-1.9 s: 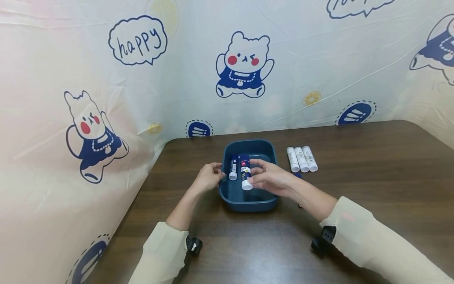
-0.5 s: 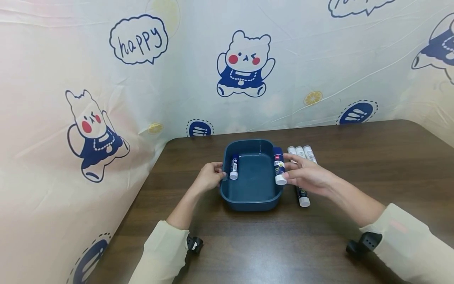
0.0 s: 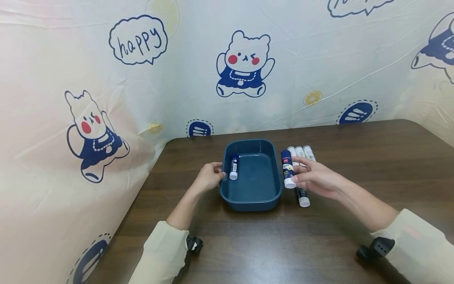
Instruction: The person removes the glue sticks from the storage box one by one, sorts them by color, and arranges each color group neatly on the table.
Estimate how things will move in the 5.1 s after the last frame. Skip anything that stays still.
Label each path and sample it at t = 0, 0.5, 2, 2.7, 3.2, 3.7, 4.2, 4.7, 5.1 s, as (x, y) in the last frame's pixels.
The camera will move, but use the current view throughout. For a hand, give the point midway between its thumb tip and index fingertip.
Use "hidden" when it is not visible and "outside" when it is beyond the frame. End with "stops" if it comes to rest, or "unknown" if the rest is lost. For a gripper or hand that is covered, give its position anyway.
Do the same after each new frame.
blue glue stick with white base: (288, 169) (299, 174) (317, 184) (319, 187) (318, 190) (315, 189) stops
right hand: (286, 167) (296, 171) (314, 180) (315, 185) (316, 189) (311, 189) stops

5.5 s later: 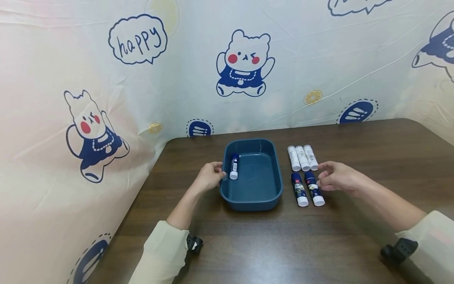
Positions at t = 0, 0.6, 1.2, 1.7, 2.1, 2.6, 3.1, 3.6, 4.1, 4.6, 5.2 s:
right hand: (311, 177) (310, 180) (306, 179) (305, 179) (304, 174) (299, 169) (286, 162) (276, 159) (264, 159) (252, 161) (242, 162)

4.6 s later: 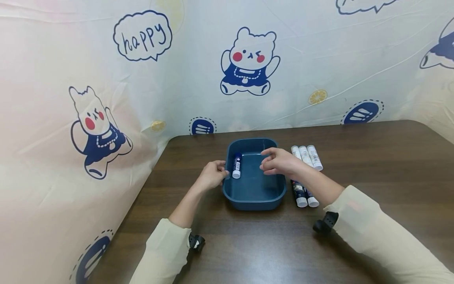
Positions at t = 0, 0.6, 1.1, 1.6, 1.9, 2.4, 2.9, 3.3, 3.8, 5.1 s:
right hand: (255, 160) (245, 161) (237, 161) (235, 161) (233, 163) (231, 166) (231, 166) (229, 168) (227, 171) (227, 164)

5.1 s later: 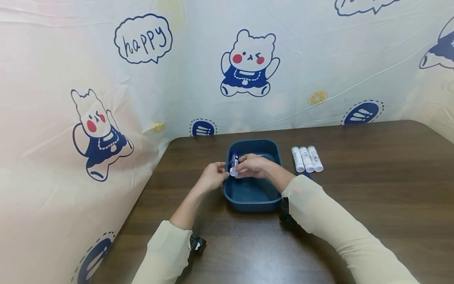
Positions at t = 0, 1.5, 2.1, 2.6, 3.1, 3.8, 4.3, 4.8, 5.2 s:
blue glue stick with white base: (234, 164) (242, 154) (255, 157) (269, 158) (283, 159) (305, 161) (317, 169) (324, 176) (325, 183)
right hand: (228, 165) (237, 156) (251, 160) (265, 161) (279, 163) (303, 164) (314, 172) (321, 178) (323, 184)

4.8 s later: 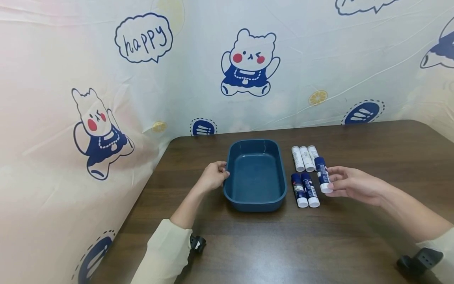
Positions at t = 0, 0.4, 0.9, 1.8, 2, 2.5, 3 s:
blue glue stick with white base: (323, 175) (325, 182) (325, 186) (323, 189) (323, 189) (322, 189) hidden
right hand: (321, 177) (322, 184) (322, 187) (321, 189) stops

